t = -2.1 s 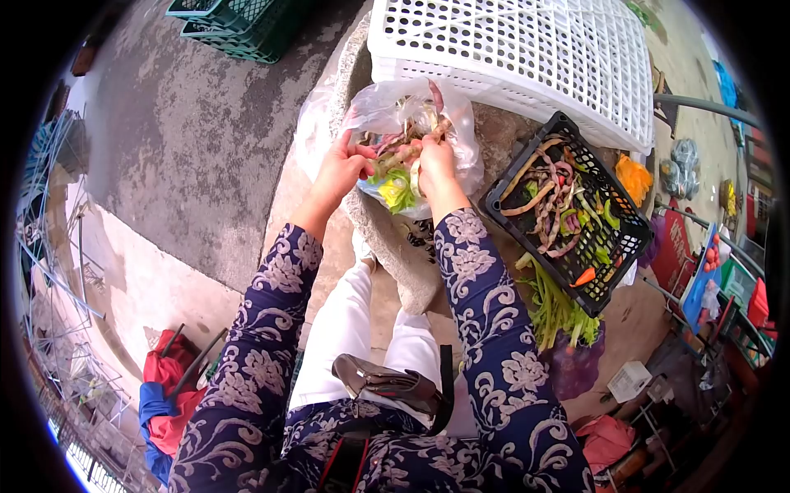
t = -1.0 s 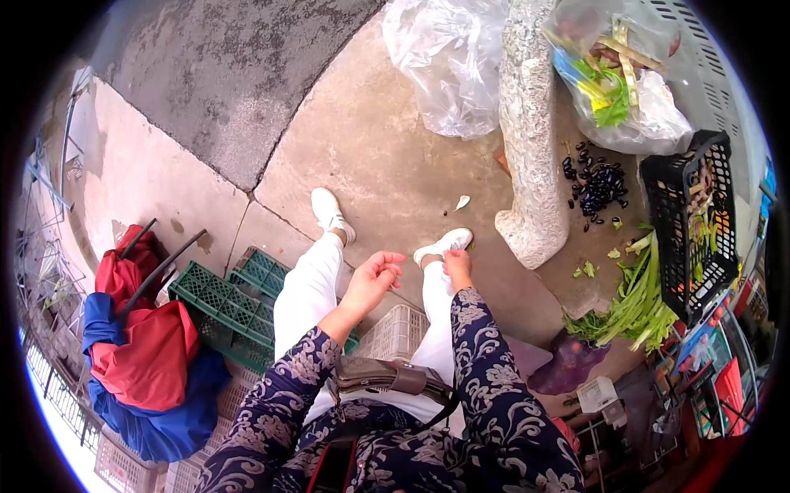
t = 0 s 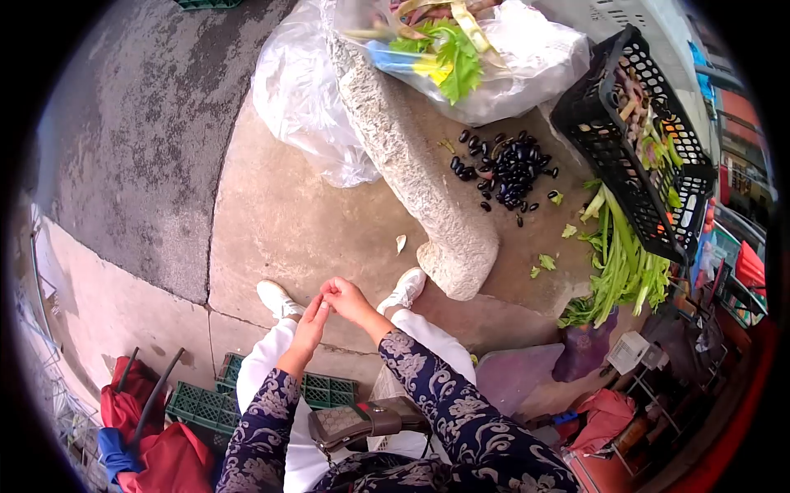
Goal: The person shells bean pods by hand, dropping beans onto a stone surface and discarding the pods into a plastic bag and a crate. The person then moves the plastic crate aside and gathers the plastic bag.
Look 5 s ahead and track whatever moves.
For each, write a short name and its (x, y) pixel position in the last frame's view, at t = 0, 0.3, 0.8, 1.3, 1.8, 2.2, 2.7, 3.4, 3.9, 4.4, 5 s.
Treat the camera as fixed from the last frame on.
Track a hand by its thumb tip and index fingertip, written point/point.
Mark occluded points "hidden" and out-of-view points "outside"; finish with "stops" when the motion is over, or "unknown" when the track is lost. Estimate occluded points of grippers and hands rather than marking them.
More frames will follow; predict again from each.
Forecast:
clear plastic bag of vegetable scraps: (467, 52) (467, 52) (467, 52) (467, 52) (467, 52) (467, 52) (467, 52) (467, 52) (467, 52) (464, 16) (467, 12)
small green leaf scrap: (557, 198) (557, 198) (558, 201) (538, 207) (535, 180) hidden hidden hidden hidden hidden hidden
mottled pink bean pod: hidden hidden hidden hidden hidden hidden (649, 128) (591, 30) (453, 25) (475, 22) (522, 18)
left hand: (326, 303)/(322, 294) (460, 304)/(458, 282) (512, 173)/(503, 159) (502, 148)/(494, 142) (527, 148)/(520, 135) outside (669, 113)/(666, 108) (603, 74)/(585, 77) outside/(430, 14) outside/(389, 7) outside
right hand: (326, 294)/(323, 289) (459, 293)/(450, 283) (567, 206)/(579, 202) (552, 205)/(555, 209) (555, 180)/(553, 183) (616, 39)/(610, 31) (640, 131)/(639, 144) (627, 69)/(603, 67) (459, 18)/(448, 30) (493, 18)/(476, 34) (535, 27)/(518, 31)

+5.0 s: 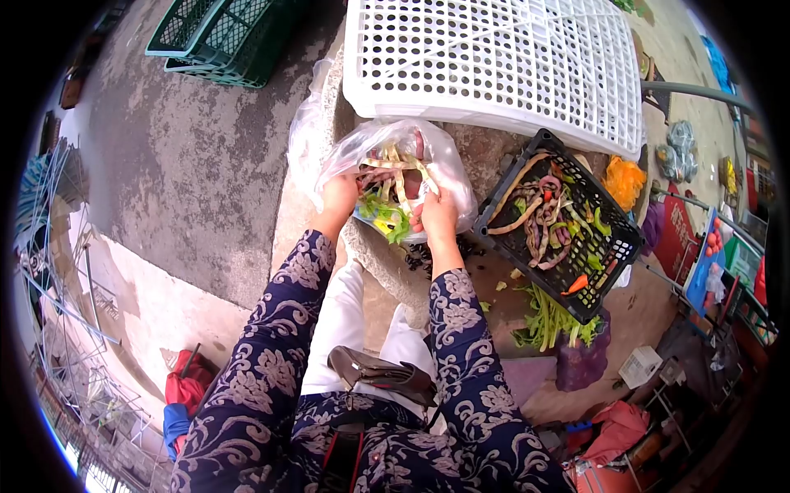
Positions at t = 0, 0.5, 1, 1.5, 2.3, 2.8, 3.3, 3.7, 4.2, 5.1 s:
mottled pink bean pod: (426, 182) (418, 182) (441, 262) (395, 174) hidden hidden hidden hidden hidden hidden
left hand: (352, 170)/(354, 174) (392, 200)/(403, 194) (354, 179)/(360, 168) (342, 174)/(341, 172) (364, 178)/(370, 171) (363, 175)/(364, 172) (349, 185)/(349, 181) (362, 178)/(362, 165) (370, 180)/(374, 165) (372, 194)/(374, 177)
right hand: (431, 191)/(424, 191) (414, 184)/(406, 186) (443, 262)/(433, 258) (403, 166)/(406, 161) (377, 183)/(378, 183) (377, 191)/(378, 187) (383, 187)/(385, 185) (407, 176)/(403, 174) (408, 192)/(415, 186) (387, 211)/(389, 208)

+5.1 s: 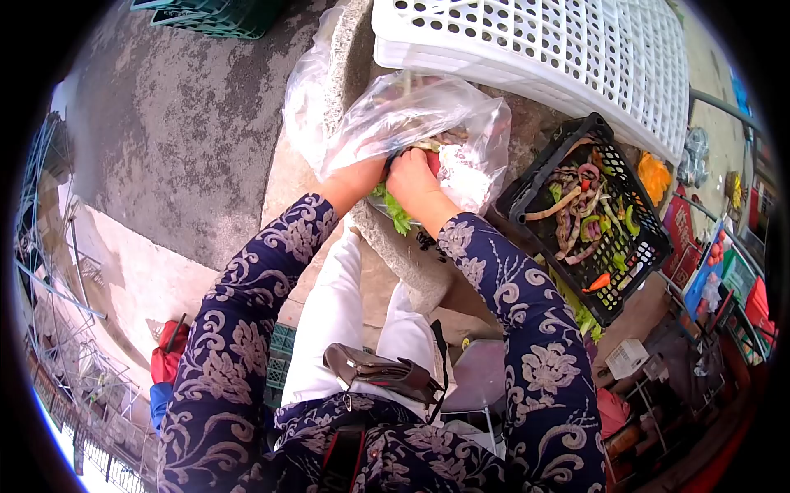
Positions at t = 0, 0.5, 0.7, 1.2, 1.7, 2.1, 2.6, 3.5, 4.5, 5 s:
clear plastic bag of vegetable scraps: (422, 143) (422, 147) (426, 149) (427, 150) (425, 151) (423, 150) (420, 154) (415, 159) stops
left hand: (388, 160)/(391, 139) (390, 156)/(390, 143) (384, 155)/(383, 145) (391, 155)/(391, 137) (403, 159)/(407, 167) (414, 158)/(418, 151) (381, 187)/(380, 189) (373, 229)/(384, 226) (378, 184)/(356, 172) (371, 187)/(358, 181)
right hand: (403, 181)/(406, 177) (409, 176)/(409, 172) (428, 168)/(430, 166) (423, 181)/(429, 175) (466, 180)/(453, 192) (443, 203)/(436, 199) (403, 234)/(409, 231) (407, 249)/(412, 248) (399, 245)/(402, 243) (409, 229)/(417, 232)

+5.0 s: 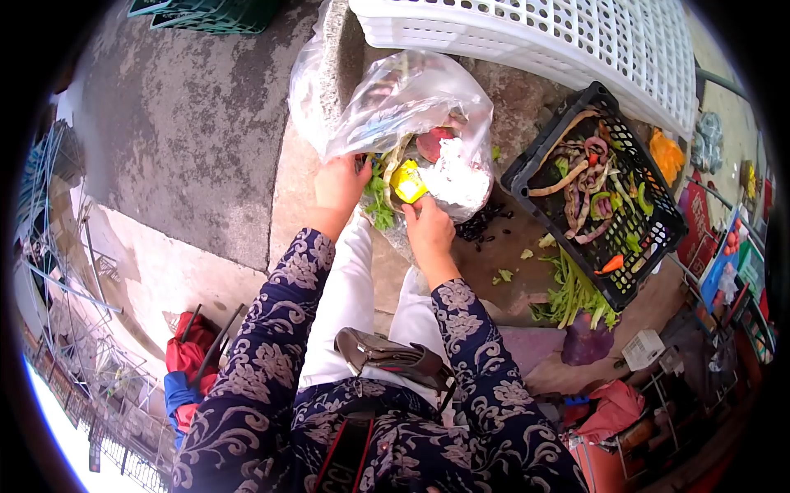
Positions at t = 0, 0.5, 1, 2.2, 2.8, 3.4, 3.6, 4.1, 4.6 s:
clear plastic bag of vegetable scraps: (413, 136) (420, 133) (419, 133) (433, 151) (436, 159) (432, 119) (428, 109) (429, 125) (429, 125)
left hand: (370, 165)/(356, 160) (368, 172)/(368, 162) (383, 157)/(379, 155) (423, 225)/(417, 228) (443, 230)/(431, 240) (383, 142)/(375, 146) (378, 128)/(369, 133) (441, 229)/(445, 215) (420, 207)/(419, 201)
right hand: (409, 206)/(418, 210) (412, 206)/(417, 200) (416, 206)/(417, 205) (459, 229)/(460, 229) (453, 239)/(460, 242) (450, 171)/(453, 164) (446, 156)/(451, 151) (473, 238)/(472, 232) (476, 238)/(480, 225)

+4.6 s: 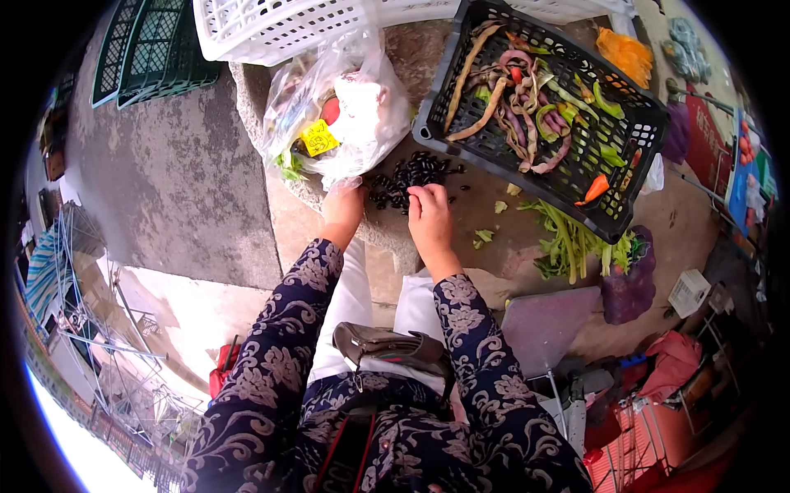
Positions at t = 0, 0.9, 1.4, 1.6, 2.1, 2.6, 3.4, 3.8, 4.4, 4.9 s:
beige bean pod: hidden hidden hidden hidden (525, 139) (545, 101) (503, 130) (358, 113) (305, 155) (292, 161)
curved green pepper: (546, 122) (546, 122) (546, 122) (546, 122) (546, 122) (546, 122) (546, 122) (548, 119) (542, 128) (317, 95)
left hand: (359, 188)/(358, 183) (316, 180)/(318, 172) (289, 115)/(280, 97) (284, 112)/(282, 95) (385, 145)/(392, 139) (369, 123)/(384, 130) (503, 159)/(497, 111) (337, 108)/(365, 99) (286, 152)/(306, 142) (274, 156)/(290, 147)
right hand: (415, 201)/(415, 187) (398, 196)/(404, 193) (330, 143)/(340, 139) (332, 144)/(336, 137) (552, 147)/(554, 147) (532, 103)/(540, 109) (513, 125)/(505, 127) (541, 121)/(553, 113) (544, 132)/(546, 129) (310, 148)/(325, 133)

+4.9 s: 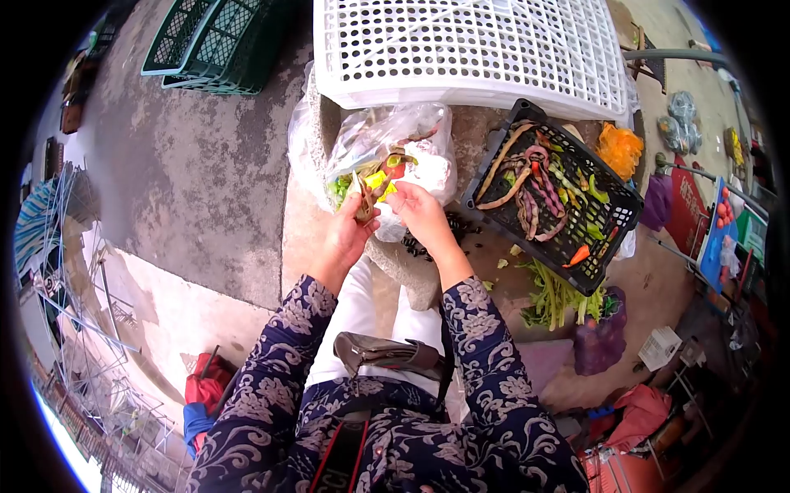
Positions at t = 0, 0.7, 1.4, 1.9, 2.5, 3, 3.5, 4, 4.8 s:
beige bean pod: (364, 201) (428, 254) (433, 243) (440, 237) (373, 193) hidden hidden hidden hidden
long tan-orange bean pod: (509, 194) (509, 194) (509, 194) (509, 194) (509, 194) (509, 194) (510, 193) (472, 190) (472, 190)
brownish-purple bean pod: hidden (533, 215) (533, 215) (533, 215) (533, 215) (533, 205) (534, 216) (461, 228) (433, 253)
left hand: (355, 194)/(368, 190) (399, 231)/(406, 229) (379, 227)/(378, 224) (389, 250)/(401, 253) (364, 192)/(364, 189) (422, 209)/(424, 198) (497, 229)/(494, 219) (448, 244)/(448, 240) (408, 240)/(406, 241)
right hand: (390, 197)/(398, 187) (451, 254)/(447, 256) (476, 241)/(472, 243) (456, 268)/(458, 262) (458, 247)/(461, 229) (528, 210)/(536, 210) (535, 225)/(547, 219) (446, 253)/(450, 247) (454, 246)/(451, 248)

